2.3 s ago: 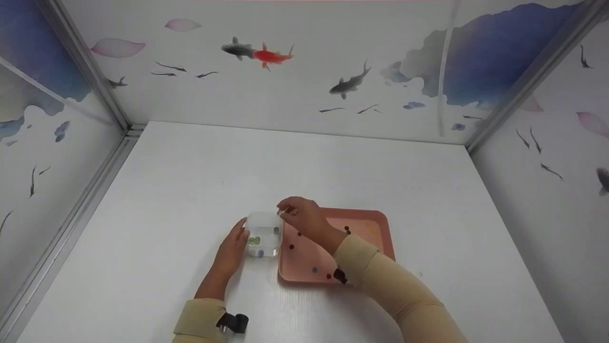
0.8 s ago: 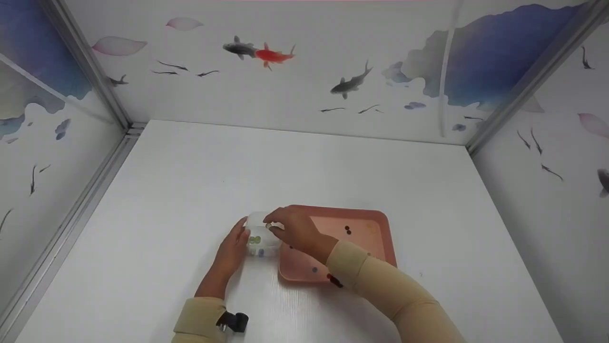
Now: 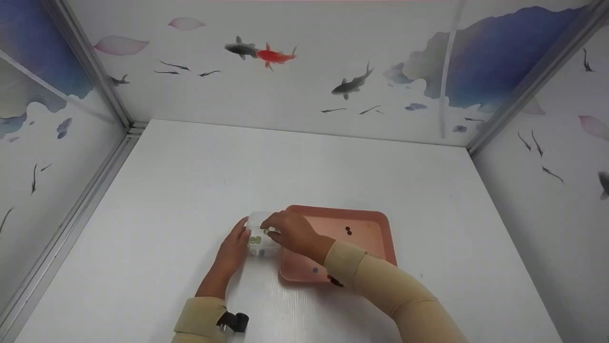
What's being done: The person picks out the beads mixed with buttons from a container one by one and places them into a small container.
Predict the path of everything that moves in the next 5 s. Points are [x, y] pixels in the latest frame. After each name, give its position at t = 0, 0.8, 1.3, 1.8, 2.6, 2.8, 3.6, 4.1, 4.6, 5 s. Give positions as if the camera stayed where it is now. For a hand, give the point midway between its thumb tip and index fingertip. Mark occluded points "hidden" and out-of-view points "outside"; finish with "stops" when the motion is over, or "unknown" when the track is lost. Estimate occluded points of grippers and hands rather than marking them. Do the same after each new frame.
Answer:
right hand: [270, 231] [268, 233] [269, 228] [271, 222] [283, 209] [287, 206] [295, 198] [299, 198] [302, 200] [302, 204]

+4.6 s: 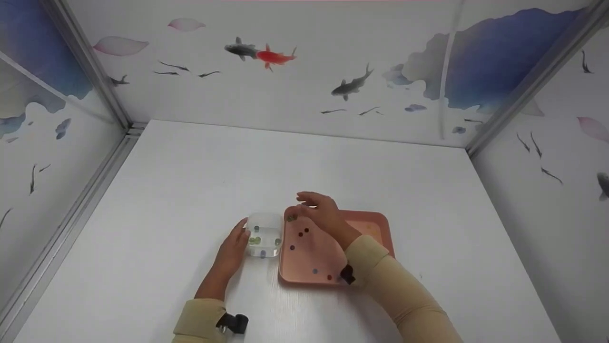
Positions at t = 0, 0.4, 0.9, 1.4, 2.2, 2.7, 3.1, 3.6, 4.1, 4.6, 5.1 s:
right hand: [301, 201] [302, 205] [304, 209] [302, 214] [298, 220] [296, 221] [296, 222] [296, 222] [294, 222] stops

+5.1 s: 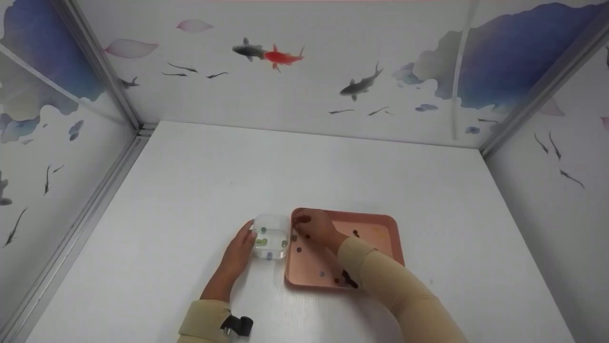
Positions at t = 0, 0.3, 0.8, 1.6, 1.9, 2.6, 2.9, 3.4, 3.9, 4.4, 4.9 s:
reddish-brown glass bead: [296, 222] [297, 222] [299, 220] [305, 212] [305, 208] [299, 205] [295, 205] [288, 208] [281, 214] [276, 219] [275, 221]
right hand: [298, 223] [300, 222] [301, 220] [308, 210] [311, 207] [305, 203] [302, 203] [294, 206] [287, 211] [281, 217] [279, 220]

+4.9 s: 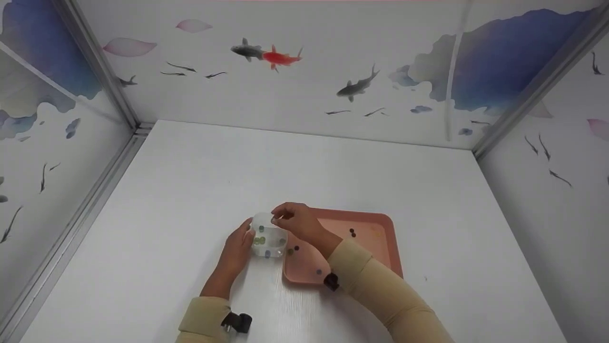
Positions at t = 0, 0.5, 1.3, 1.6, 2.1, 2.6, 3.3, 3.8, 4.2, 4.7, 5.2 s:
reddish-brown glass bead: [273, 219] [272, 223] [272, 227] [258, 235] stops
right hand: [277, 218] [276, 222] [274, 226] [274, 225] [275, 220] [278, 216] [290, 214] [297, 215] [300, 217] stops

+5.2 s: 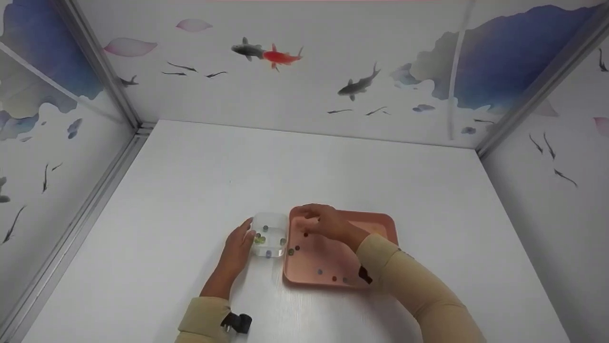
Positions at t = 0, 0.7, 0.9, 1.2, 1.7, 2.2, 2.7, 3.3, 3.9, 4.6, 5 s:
right hand: [302, 219] [301, 227] [300, 230] [298, 236] [297, 243] [296, 245] [295, 248] [295, 247] [295, 246] [295, 246] [299, 239]

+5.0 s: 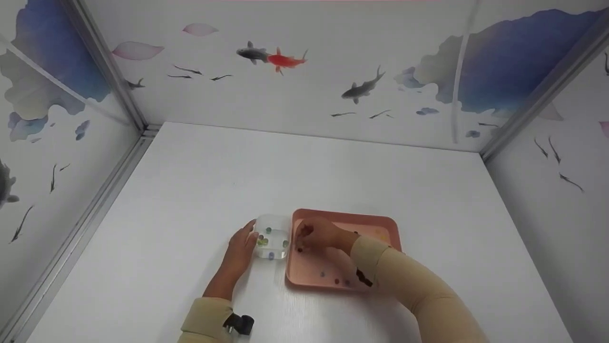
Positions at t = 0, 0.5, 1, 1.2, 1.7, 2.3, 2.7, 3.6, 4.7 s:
green glass bead: [299, 244] [305, 228] [313, 213] [314, 211] [311, 208] [306, 207] [296, 212] [281, 217] [276, 224]
right hand: [302, 241] [308, 228] [315, 211] [317, 209] [318, 206] [313, 208] [303, 211] [288, 216] [281, 222]

